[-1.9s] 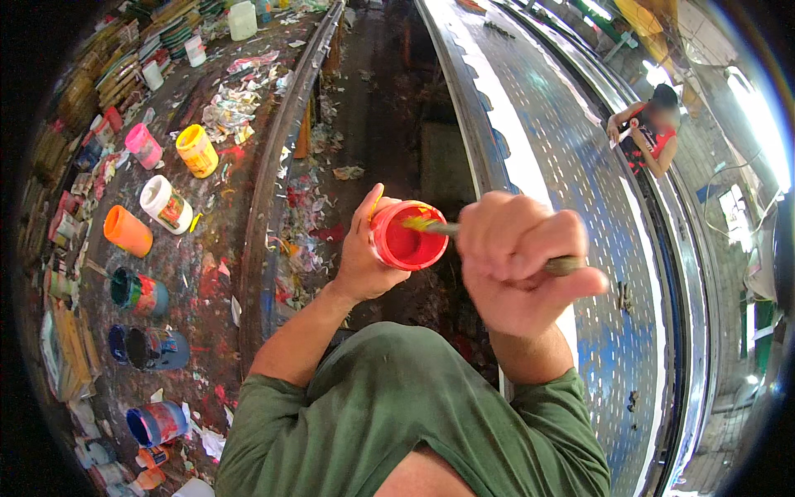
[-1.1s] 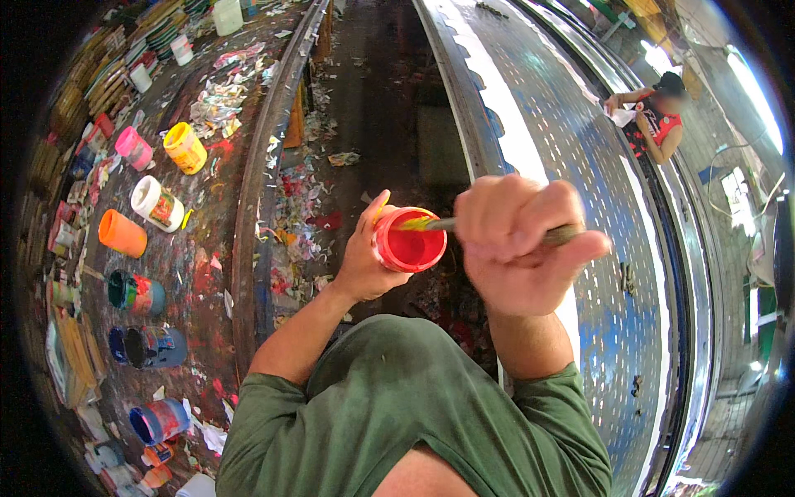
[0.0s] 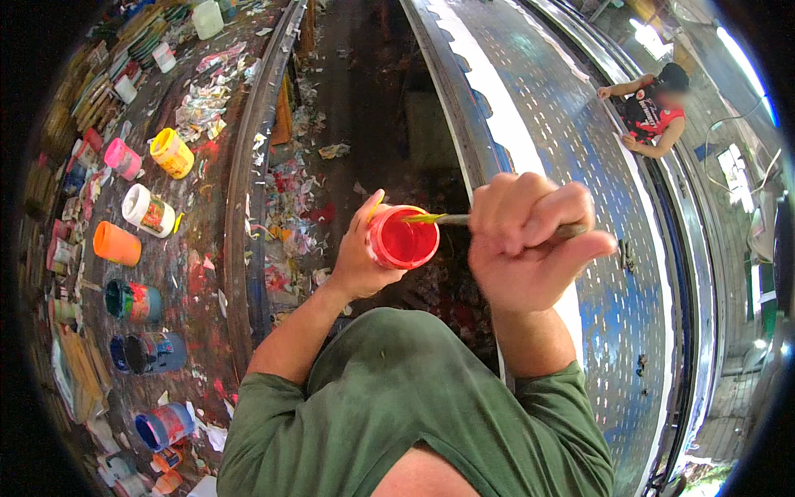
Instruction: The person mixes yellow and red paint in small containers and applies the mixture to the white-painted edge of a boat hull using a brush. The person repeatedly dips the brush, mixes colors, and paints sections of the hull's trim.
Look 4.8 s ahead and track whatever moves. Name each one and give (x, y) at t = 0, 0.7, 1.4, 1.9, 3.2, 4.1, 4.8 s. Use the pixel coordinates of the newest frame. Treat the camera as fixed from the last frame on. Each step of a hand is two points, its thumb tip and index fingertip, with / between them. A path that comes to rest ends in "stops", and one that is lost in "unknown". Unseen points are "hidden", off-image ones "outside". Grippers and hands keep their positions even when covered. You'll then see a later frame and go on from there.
red paint jar: (402, 237) (400, 236) (409, 236) (414, 239) (487, 252) (522, 274) (458, 246)
paint-stained stirring stick: (462, 220) (428, 248) (457, 219) (465, 240) (581, 260) (622, 314) (548, 226)
left hand: (407, 268)/(380, 192) (408, 271)/(390, 201) (416, 269)/(397, 196) (418, 270)/(411, 208) (481, 275)/(487, 206) (505, 298)/(530, 224) (455, 283)/(452, 193)
right hand: (618, 245)/(519, 233) (603, 245)/(498, 252) (608, 262)/(508, 255) (626, 270)/(526, 269) (663, 285)/(634, 270) (695, 394)/(680, 361) (653, 240)/(590, 210)

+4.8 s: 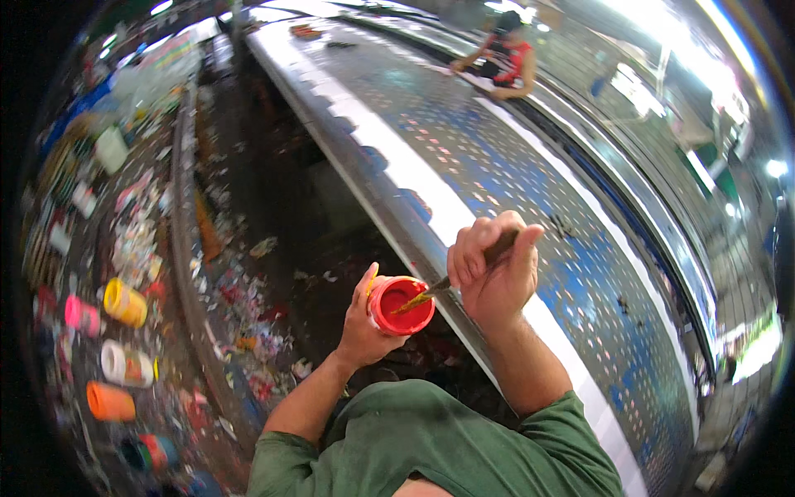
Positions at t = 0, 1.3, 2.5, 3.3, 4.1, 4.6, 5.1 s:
red paint jar: (400, 306) outside outside stops
paint-stained stirring stick: (447, 282) outside stops
left hand: (414, 335)/(376, 265) outside outside (201, 265)/(170, 247) (133, 332)/(131, 345) (130, 271)/(121, 273) (125, 264)/(118, 264)
right hand: (552, 232)/(485, 240) (345, 274)/(334, 262) (316, 367)/(298, 362) (336, 204)/(330, 193) (317, 168)/(312, 161) (358, 178)/(356, 169) (350, 172)/(346, 163)

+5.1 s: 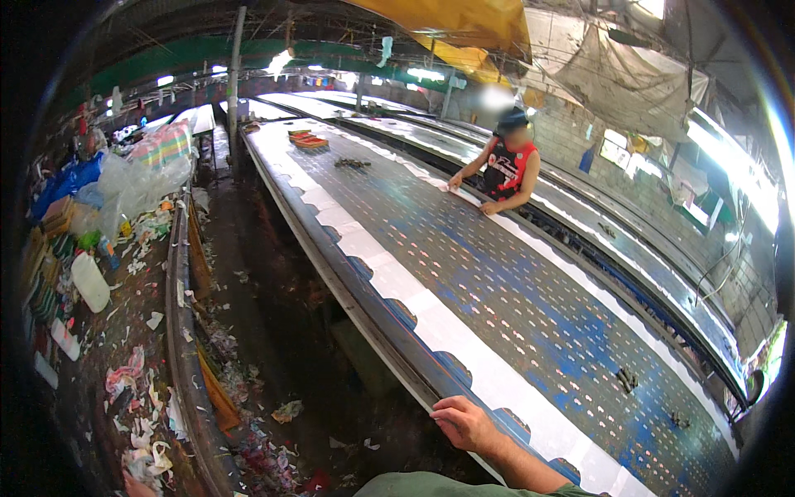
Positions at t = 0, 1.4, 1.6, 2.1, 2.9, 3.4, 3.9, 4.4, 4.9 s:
left hand: (134, 475)/(124, 471) (168, 480)/(145, 468) (172, 479)/(149, 474) unknown
right hand: (439, 423)/(434, 415) (410, 440)/(401, 437) (420, 447)/(415, 446) (449, 492)/(445, 495) outside unknown

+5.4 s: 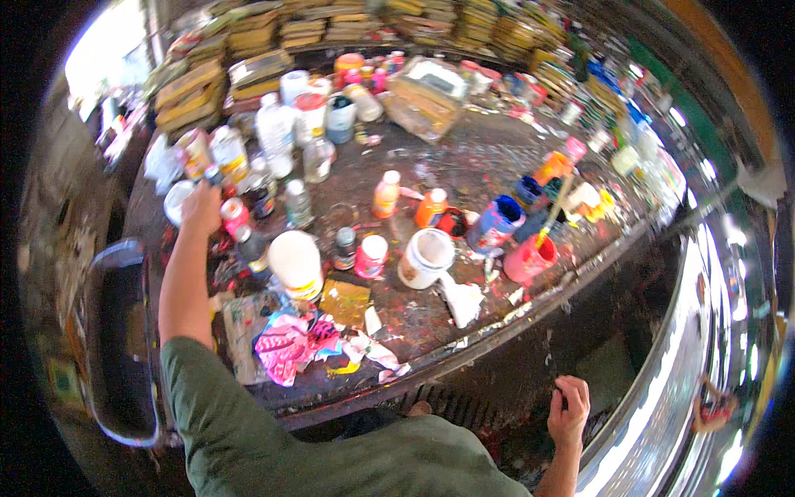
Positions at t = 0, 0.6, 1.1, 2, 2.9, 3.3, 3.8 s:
red tint bottle: (215, 184) (194, 176) (529, 276) (624, 376) (607, 357) (588, 333) (578, 275)
small white bottle cap: hidden hidden (504, 221) (637, 362) (633, 352) (610, 299) (504, 257)
left hand: (212, 209)/(215, 191) (193, 189)/(189, 155) (509, 283)/(550, 200) (629, 391)/(651, 353) (634, 356)/(645, 350) (608, 304)/(621, 293) (503, 269)/(507, 252)
right hand: (557, 392)/(559, 383) (540, 386)/(541, 379) (550, 376)/(553, 371) (605, 388)/(630, 365) (595, 370)/(618, 349) (580, 348)/(606, 324) (577, 292)/(594, 264)

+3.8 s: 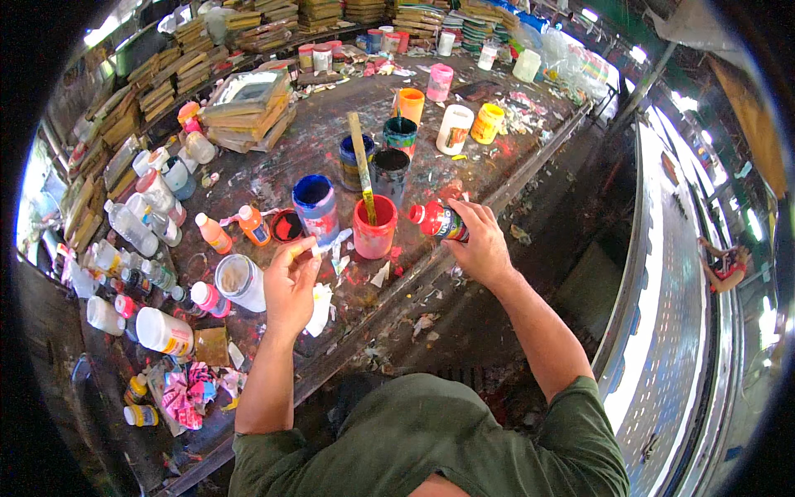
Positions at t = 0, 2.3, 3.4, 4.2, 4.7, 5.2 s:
red paint jar: (374, 227) (374, 227) (374, 227) (367, 233) (378, 233) (467, 233)
paint-stained stirring stick: (361, 166) (361, 166) (361, 166) (349, 175) (370, 174) (456, 154)
red tint bottle: (441, 221) (405, 194) (441, 221) (436, 200) (424, 202) (426, 195)
small white bottle cap: (313, 248) (347, 251) (419, 213) (439, 184) (427, 185) (436, 181)
left hand: (316, 262)/(313, 241) (353, 262)/(349, 242) (409, 224)/(405, 211) (391, 256)/(338, 229) (394, 244)/(367, 214) (480, 265)/(474, 217)
right hand: (448, 242)/(453, 199) (430, 197)/(405, 172) (439, 245)/(441, 203) (426, 217)/(439, 195) (423, 219)/(436, 190) (516, 261)/(530, 236)

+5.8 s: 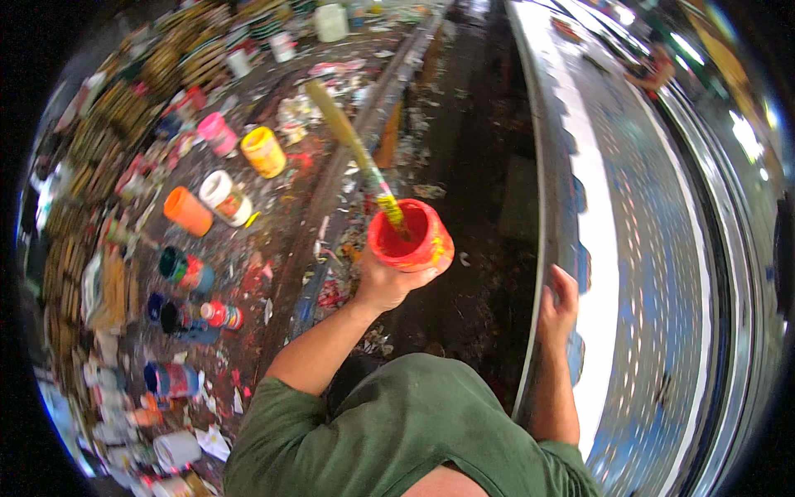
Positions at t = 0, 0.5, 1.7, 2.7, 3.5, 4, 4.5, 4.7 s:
red paint jar: (410, 237) (315, 152) (284, 163) stops
paint-stained stirring stick: (358, 155) (268, 113) (253, 119) stops
white labelled paint jar: (226, 199) (226, 199) (215, 205) (242, 137) (250, 134) (253, 132) (240, 165) (245, 171)
left hand: (438, 269)/(412, 215) (343, 162)/(310, 140) (236, 207)/(201, 215) (228, 163)/(234, 127) (228, 154)/(242, 122) (229, 152)/(245, 119) (243, 180)/(225, 157) (239, 178)/(246, 176)
right hand: (546, 289)/(553, 268) (505, 222)/(501, 205) (483, 194)/(475, 179) (499, 205)/(493, 197) stops

